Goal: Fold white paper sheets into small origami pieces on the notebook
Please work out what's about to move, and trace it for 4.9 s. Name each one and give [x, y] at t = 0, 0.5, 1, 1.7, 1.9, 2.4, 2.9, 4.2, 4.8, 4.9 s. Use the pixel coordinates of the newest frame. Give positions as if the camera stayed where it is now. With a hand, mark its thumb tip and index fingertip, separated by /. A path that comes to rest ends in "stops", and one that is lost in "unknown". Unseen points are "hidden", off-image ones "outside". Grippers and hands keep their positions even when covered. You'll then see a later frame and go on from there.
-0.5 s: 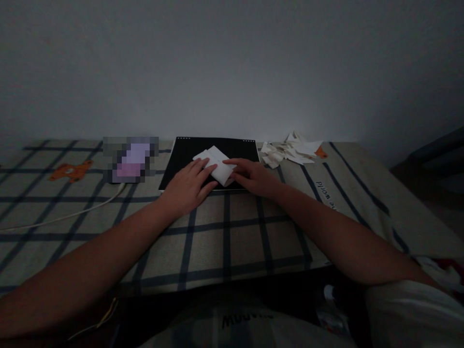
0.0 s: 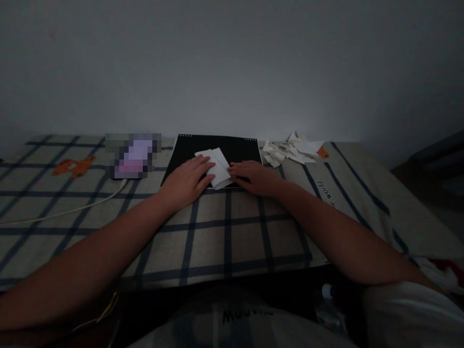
left hand: [214, 176]/[214, 165] [216, 181]/[218, 167] [217, 180]/[220, 168] [219, 181]/[222, 169] [218, 180]/[221, 168] stops
right hand: [233, 180]/[224, 178] [237, 173]/[228, 174] [235, 179]/[225, 178] [235, 176]/[226, 176] [235, 177]/[226, 176] [234, 180]/[225, 178] [234, 179]/[223, 175] [228, 162]/[220, 163] [227, 159]/[218, 151] [226, 159]/[217, 151]

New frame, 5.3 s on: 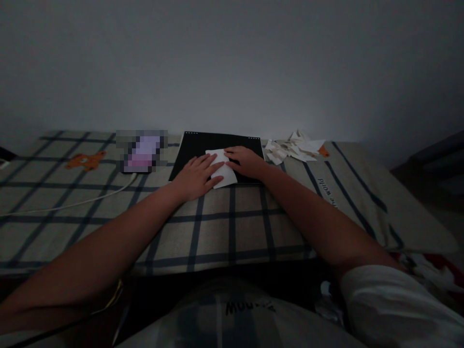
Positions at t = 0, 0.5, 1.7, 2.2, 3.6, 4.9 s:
left hand: [221, 178]/[223, 162] [222, 177]/[223, 163] [214, 167]/[216, 160] [215, 167]/[217, 160] [213, 165]/[216, 159] [213, 170]/[216, 159]

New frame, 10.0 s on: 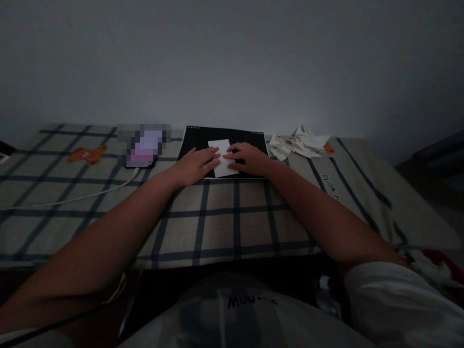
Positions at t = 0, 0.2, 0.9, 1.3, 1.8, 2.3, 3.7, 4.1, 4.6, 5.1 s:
left hand: [217, 164]/[219, 155] [215, 158]/[219, 154] [219, 169]/[219, 155] [219, 173]/[219, 155] [217, 163]/[219, 155] [215, 158]/[218, 152] [212, 156]/[213, 150] [213, 157]/[213, 156] [214, 159]/[211, 147] [211, 153]/[211, 152]

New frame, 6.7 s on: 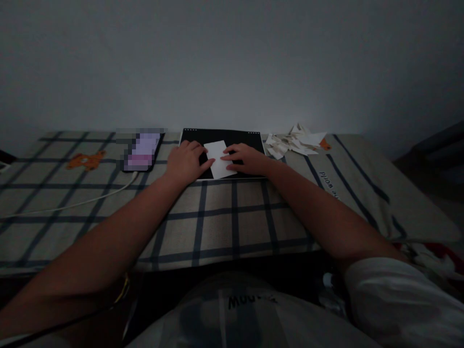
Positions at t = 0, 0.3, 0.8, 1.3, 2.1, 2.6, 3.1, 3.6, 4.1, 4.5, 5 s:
left hand: [213, 160]/[208, 154] [213, 160]/[207, 156] [213, 160]/[206, 163] [212, 159]/[206, 157] [219, 176]/[221, 167] [211, 164]/[212, 165] [204, 153]/[203, 143] [218, 175]/[224, 158] [218, 177]/[219, 165] [218, 176]/[220, 163] [218, 176]/[219, 161]

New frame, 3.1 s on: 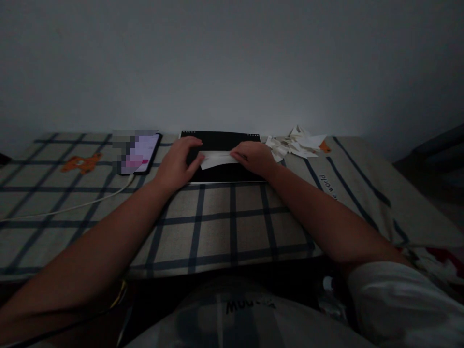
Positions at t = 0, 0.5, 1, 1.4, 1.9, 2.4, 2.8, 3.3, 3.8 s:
white paper sheet: [219, 159] [223, 157] [223, 158] [222, 158] [220, 157] [218, 156] [217, 155] [217, 153] [222, 145]
left hand: [202, 156]/[201, 145] [217, 178]/[222, 161] [217, 180]/[218, 168] [216, 179]/[219, 166] [217, 179]/[218, 164] [214, 174]/[214, 163] [212, 168]/[212, 167] [209, 164]/[210, 164] [211, 163]/[212, 150]
right hand: [231, 154]/[229, 156] [231, 148]/[230, 151] [235, 153]/[232, 141] [229, 165]/[227, 162] [227, 178]/[222, 159] [228, 172]/[227, 161] [229, 172]/[230, 165] [231, 167]/[232, 167] [230, 159]/[238, 165]

